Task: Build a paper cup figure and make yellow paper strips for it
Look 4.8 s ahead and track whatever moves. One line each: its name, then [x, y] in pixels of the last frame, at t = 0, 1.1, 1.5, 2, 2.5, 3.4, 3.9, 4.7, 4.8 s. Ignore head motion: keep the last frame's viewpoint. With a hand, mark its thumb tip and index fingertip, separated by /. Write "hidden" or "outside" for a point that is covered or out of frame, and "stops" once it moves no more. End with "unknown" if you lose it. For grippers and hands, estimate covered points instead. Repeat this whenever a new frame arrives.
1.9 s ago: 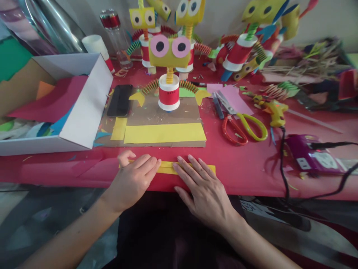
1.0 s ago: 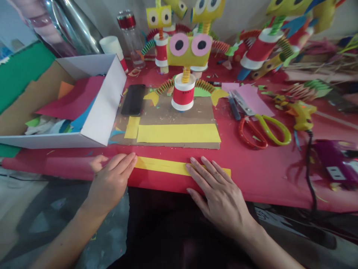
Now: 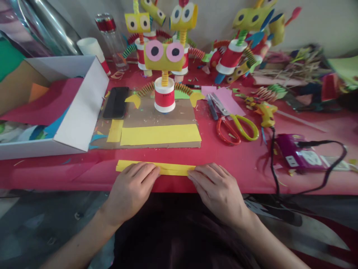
yellow paper strip: [165, 169] [167, 166] [166, 165] [162, 165] [172, 169] [169, 179] [170, 173] [160, 121] [161, 123]
left hand: [155, 177]/[160, 171] [160, 162]/[154, 166] [162, 170]/[166, 163] [143, 184]/[146, 164] [145, 175]/[146, 168] [152, 176]/[153, 179] [135, 172]/[144, 175] [124, 131]/[133, 122] [130, 137]/[138, 130]
right hand: [195, 176]/[189, 176] [194, 163]/[192, 164] [177, 182]/[166, 168] [177, 183]/[168, 169] [203, 170]/[204, 172] [190, 176]/[187, 181] [207, 170]/[199, 174] [204, 126]/[190, 118] [198, 133]/[188, 127]

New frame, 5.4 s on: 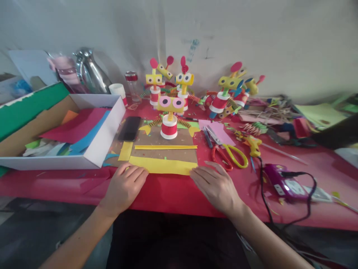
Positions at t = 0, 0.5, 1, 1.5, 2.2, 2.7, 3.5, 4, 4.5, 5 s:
yellow paper strip: [164, 166] [166, 185] [166, 183] [165, 182] [164, 183] [165, 182] [165, 183] [167, 179] [170, 180] [172, 180]
left hand: [143, 177]/[150, 176] [147, 194]/[152, 191] [141, 189]/[139, 191] [143, 185]/[133, 189] [136, 183]/[135, 180] [150, 206]/[149, 189] [140, 207]/[147, 190] [167, 186]/[165, 192] [164, 179]/[168, 175] [163, 181]/[169, 177]
right hand: [197, 178]/[189, 177] [198, 195]/[195, 196] [194, 189]/[197, 194] [195, 187]/[199, 191] [196, 187]/[194, 182] [179, 208]/[175, 189] [198, 214]/[195, 193] [191, 190]/[193, 194] [187, 182]/[184, 179] [193, 180]/[187, 177]

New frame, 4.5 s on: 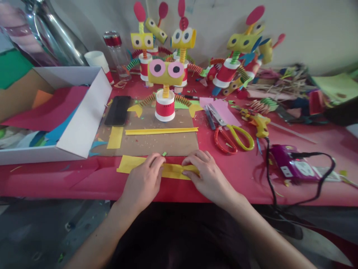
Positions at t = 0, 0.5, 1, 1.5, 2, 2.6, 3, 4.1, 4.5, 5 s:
yellow paper strip: [167, 170] [169, 170] [171, 171] [171, 171] [170, 171] [168, 170] [161, 170] [161, 179] [167, 175] [169, 176]
left hand: [160, 167]/[165, 162] [159, 169]/[166, 164] [161, 171]/[168, 164] [159, 172]/[167, 166] [157, 173]/[168, 166] [157, 173]/[166, 167] [139, 173]/[151, 168] [146, 189]/[146, 186] [157, 182]/[158, 180] [158, 174]/[155, 171]
right hand: [187, 169]/[183, 166] [193, 167]/[186, 164] [203, 169]/[192, 169] [205, 174]/[196, 173] [205, 178]/[196, 172] [174, 187]/[169, 168] [175, 185]/[170, 168] [185, 186]/[179, 185] [192, 180]/[189, 179] [198, 174]/[200, 174]

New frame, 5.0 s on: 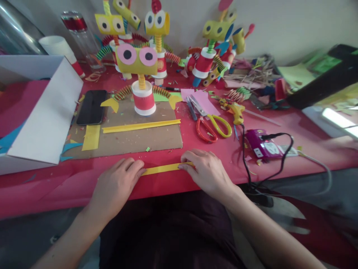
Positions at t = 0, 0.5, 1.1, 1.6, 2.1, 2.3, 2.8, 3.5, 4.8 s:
yellow paper strip: [154, 170] [158, 170] [147, 167] [153, 165] [151, 166] [146, 168] [145, 168] [148, 137] [149, 138]
left hand: [142, 171]/[139, 167] [144, 174]/[139, 174] [130, 176]/[142, 166] [128, 175]/[153, 164] [129, 180]/[149, 169] [106, 190]/[127, 176] [119, 170]/[119, 172] [143, 136]/[151, 124] [145, 139]/[152, 138]
right hand: [182, 165]/[184, 164] [190, 165]/[191, 166] [191, 163]/[179, 160] [194, 166]/[182, 161] [167, 183]/[162, 166] [169, 181]/[164, 166] [170, 165]/[169, 164] [167, 131]/[164, 132] [167, 134]/[166, 137]

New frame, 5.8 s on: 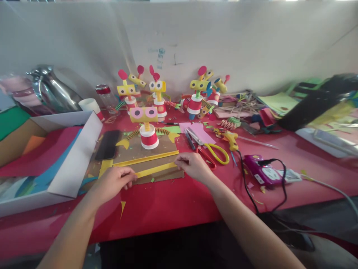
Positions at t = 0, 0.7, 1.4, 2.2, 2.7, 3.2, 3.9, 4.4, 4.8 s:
yellow paper strip: [152, 170] [143, 176] [142, 182] [157, 194] [159, 193] [159, 191] [124, 199] [145, 200] [134, 190]
left hand: [140, 176]/[136, 182] [121, 187]/[120, 180] [118, 187]/[115, 179] [159, 201]/[162, 201] [159, 200]/[162, 198] [158, 198]/[159, 197] [166, 214]/[164, 203] [101, 177]/[105, 180] [140, 191]/[139, 179]
right hand: [176, 162]/[175, 167] [175, 161]/[173, 160] [171, 169]/[171, 169] [186, 187]/[181, 184] [176, 194]/[173, 195] [176, 188]/[177, 191] [172, 203]/[170, 208] [181, 206]/[176, 199] [179, 217]/[170, 213]

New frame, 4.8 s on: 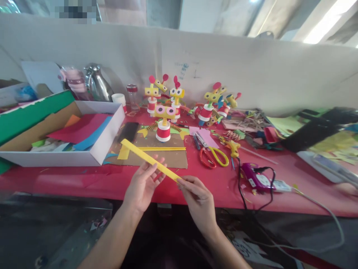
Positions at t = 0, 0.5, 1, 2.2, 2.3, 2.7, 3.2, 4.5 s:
yellow paper strip: [153, 161] [152, 174] [124, 161] [114, 105] [113, 107] [109, 113] [112, 112] [117, 113]
scissors with red and yellow handles: [209, 150] [209, 150] [209, 150] [221, 141] [209, 134] [147, 148] [151, 148] [151, 150]
left hand: [157, 163]/[156, 156] [141, 155]/[138, 157] [154, 169]/[152, 171] [129, 118]/[125, 114] [127, 118]/[125, 118] [120, 117]/[117, 117] [125, 118]/[120, 116] [128, 120]/[124, 118]
right hand: [183, 186]/[177, 181] [177, 196]/[177, 208] [171, 189]/[171, 198] [214, 148]/[217, 140] [199, 148]/[198, 145] [149, 150]/[142, 152] [154, 144]/[145, 150] [152, 143]/[143, 151]

